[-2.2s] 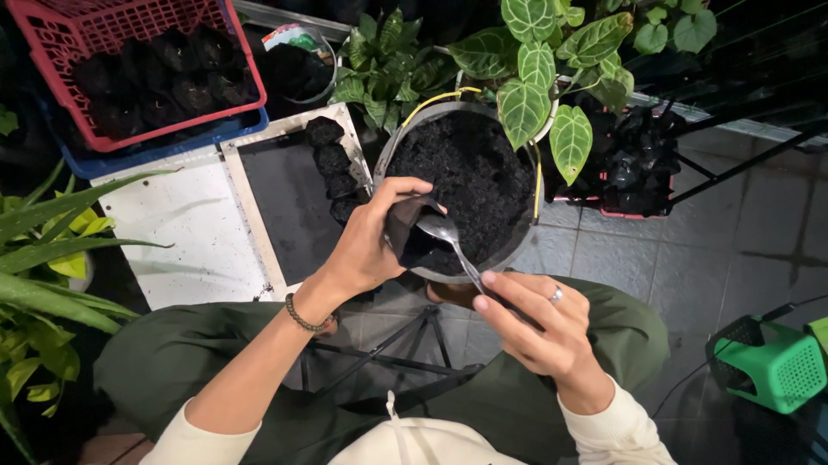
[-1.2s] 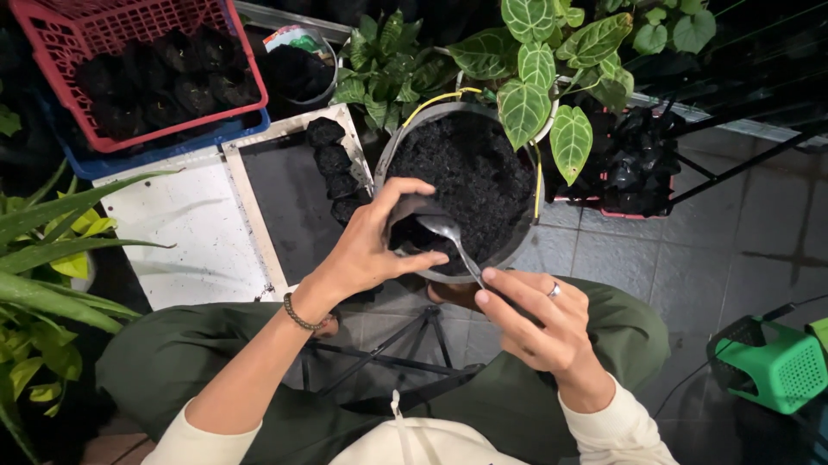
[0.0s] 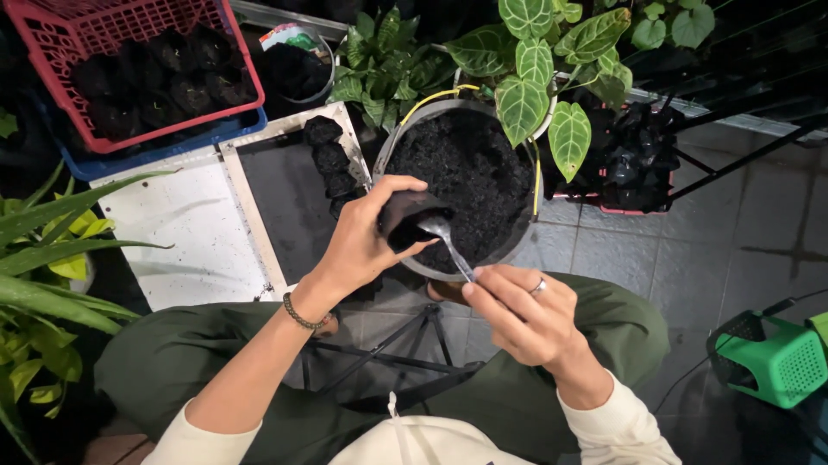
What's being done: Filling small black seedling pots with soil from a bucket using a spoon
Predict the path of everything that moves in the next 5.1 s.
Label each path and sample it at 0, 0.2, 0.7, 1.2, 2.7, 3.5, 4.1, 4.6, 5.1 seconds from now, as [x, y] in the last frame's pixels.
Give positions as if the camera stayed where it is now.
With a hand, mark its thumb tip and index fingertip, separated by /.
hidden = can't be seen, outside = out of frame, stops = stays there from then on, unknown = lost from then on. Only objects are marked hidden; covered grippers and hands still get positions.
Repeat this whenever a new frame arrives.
metal spoon: [458, 257] [484, 239] [488, 185] [465, 210] [520, 239] [467, 255] [462, 264] [471, 267] [456, 269]
left hand: [432, 235]/[428, 183] [431, 235]/[421, 175] [426, 227]/[416, 165] [429, 233]/[402, 182] [418, 247]/[426, 196] [432, 258]/[441, 194] [435, 255]/[444, 190] [422, 259]/[435, 194] [423, 263]/[439, 195]
right hand: [495, 289]/[464, 286] [539, 277]/[513, 273] [509, 190]/[502, 183] [474, 206]/[464, 202] [575, 232]/[547, 238] [486, 282]/[478, 274] [486, 299]/[474, 288] [495, 309]/[493, 312] [485, 305]/[478, 299]

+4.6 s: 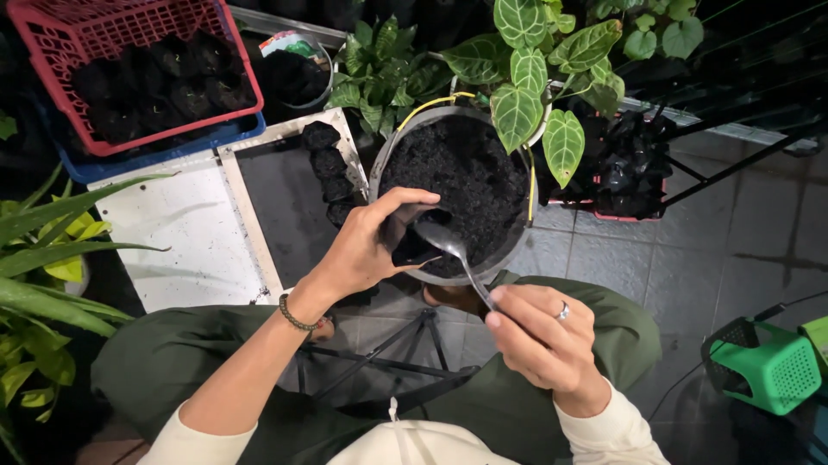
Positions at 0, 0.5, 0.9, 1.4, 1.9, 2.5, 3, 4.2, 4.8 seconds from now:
metal spoon: [470, 273] [455, 274] [447, 275] [466, 279] [475, 266] [448, 275] [455, 265] [503, 198] [471, 219]
left hand: [422, 264]/[435, 201] [422, 268]/[440, 202] [432, 254]/[437, 185] [429, 259]/[436, 196] [430, 257]/[433, 190] [428, 254]/[420, 191] [429, 258]/[432, 194] [434, 250]/[426, 189] [443, 259]/[432, 198]
right hand: [493, 314]/[491, 317] [483, 310]/[476, 304] [473, 332]/[461, 318] [514, 313]/[495, 300] [516, 295]/[502, 281] [476, 324]/[464, 313] [487, 315]/[466, 302] [540, 204]/[526, 197] [477, 218]/[469, 213]

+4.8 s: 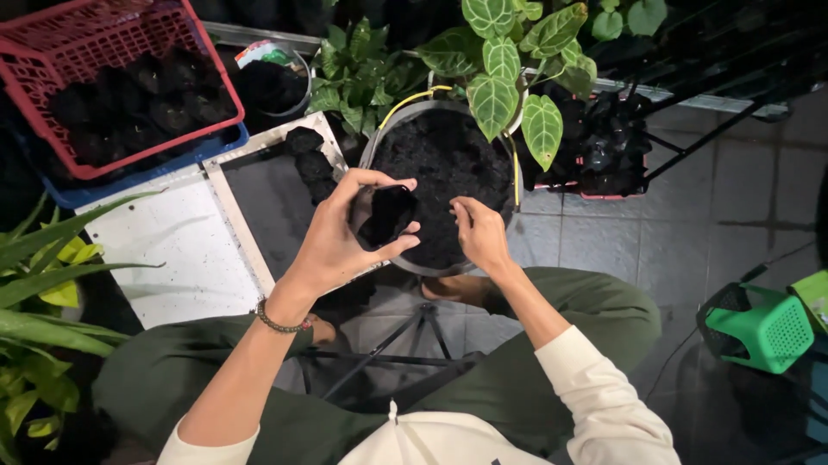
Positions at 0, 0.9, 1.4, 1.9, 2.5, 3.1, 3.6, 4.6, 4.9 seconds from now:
small black seedling pot: [384, 214] [367, 206] [394, 222] [408, 233] [405, 222] [401, 228] stops
metal spoon: [453, 209] [493, 193] [491, 223] [469, 231] [449, 235] [438, 251] [444, 245] [432, 261] [433, 248]
left hand: [421, 246]/[404, 187] [393, 227]/[375, 173] [402, 247]/[396, 190] [412, 262]/[410, 205] [422, 250]/[406, 202] [424, 250]/[414, 194] [422, 247]/[410, 195] [409, 257]/[407, 191] [412, 247]/[414, 187]
right hand: [459, 207]/[451, 203] [543, 186]/[521, 188] [542, 207]/[516, 217] [499, 218]/[484, 225] [464, 255]/[459, 252] [463, 282]/[454, 276] [470, 284]/[460, 269] [457, 293]/[451, 293] [458, 287]/[446, 279]

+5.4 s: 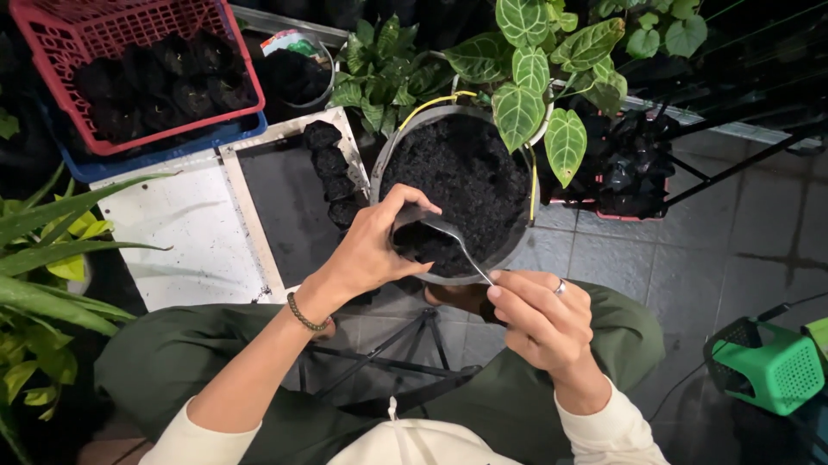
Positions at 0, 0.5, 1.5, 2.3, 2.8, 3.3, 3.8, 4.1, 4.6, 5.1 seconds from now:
small black seedling pot: [420, 234] [421, 233] [421, 232] [418, 232] [416, 229] [419, 233] [421, 223] [404, 225] [412, 222] [403, 219]
metal spoon: [471, 258] [473, 268] [456, 281] [455, 274] [465, 272] [494, 264] [542, 203] [497, 202] [465, 218] [490, 205]
left hand: [432, 263]/[428, 207] [431, 261]/[425, 199] [432, 258]/[427, 194] [433, 256]/[422, 199] [436, 248]/[429, 190] [424, 254]/[441, 190] [426, 255]/[436, 174] [438, 248]/[424, 197] [431, 248]/[428, 184] [432, 241]/[414, 186]
right hand: [497, 293]/[488, 288] [496, 314]/[488, 303] [487, 318]/[475, 310] [477, 328]/[467, 312] [492, 317]/[480, 308] [535, 275]/[518, 272] [597, 216]/[575, 210] [509, 204]/[502, 197] [471, 215]/[464, 212] [519, 203]/[505, 201]

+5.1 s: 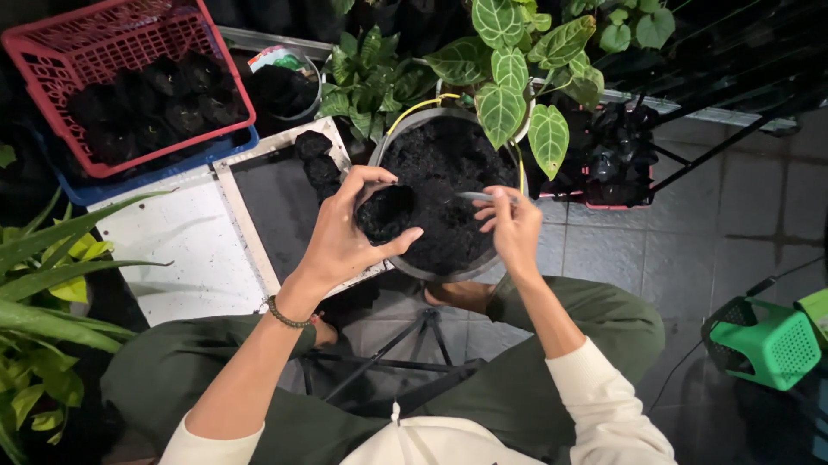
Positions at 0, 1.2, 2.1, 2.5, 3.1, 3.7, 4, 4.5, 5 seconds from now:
small black seedling pot: [384, 212] [408, 232] [402, 226] [404, 228] [402, 224] [404, 227] [403, 230] [401, 221] [408, 230]
metal spoon: [474, 196] [449, 246] [442, 275] [445, 261] [450, 274] [449, 275] [443, 261] [453, 274] [452, 255]
left hand: [414, 232]/[392, 179] [424, 253]/[417, 205] [413, 263]/[414, 199] [421, 259]/[411, 201] [413, 256]/[415, 190] [413, 260]/[404, 202] [416, 259]/[417, 198] [413, 247]/[411, 182] [413, 249]/[414, 196]
right hand: [501, 191]/[488, 191] [477, 267]/[466, 264] [468, 315]/[466, 307] [460, 299]/[462, 292] [481, 316]/[479, 311] [475, 315]/[472, 310] [470, 298]/[463, 293] [488, 319]/[476, 305] [488, 281]/[477, 277]

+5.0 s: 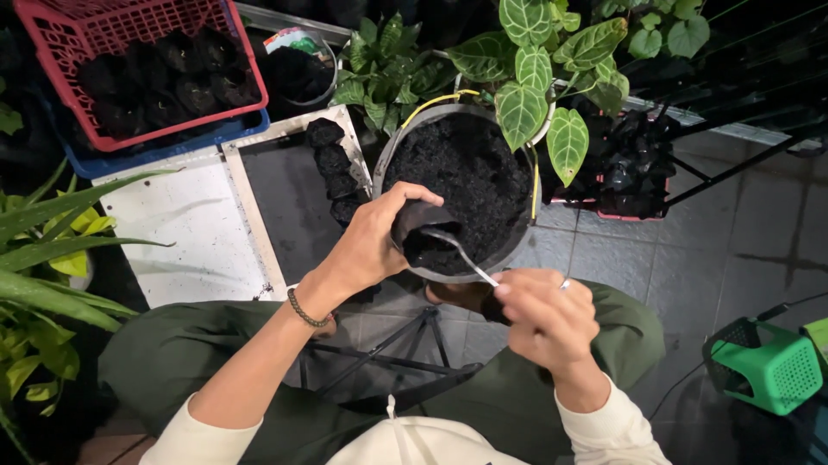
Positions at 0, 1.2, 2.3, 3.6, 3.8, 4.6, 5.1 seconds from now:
small black seedling pot: [426, 232] [402, 211] [416, 223] stops
metal spoon: [471, 262] [468, 211] [518, 238] [457, 272] [467, 268] [473, 259] [476, 263]
left hand: [428, 251]/[435, 198] [427, 233]/[417, 176] [423, 253]/[426, 197] [429, 260]/[438, 200] [432, 256]/[438, 201] [431, 262]/[441, 204] [427, 258]/[436, 200]
right hand: [507, 291]/[495, 286] [479, 210]/[469, 207] [576, 232]/[545, 239] [485, 311]/[480, 301] [490, 311]/[488, 304] [491, 299]/[488, 293] [492, 300]/[489, 301]

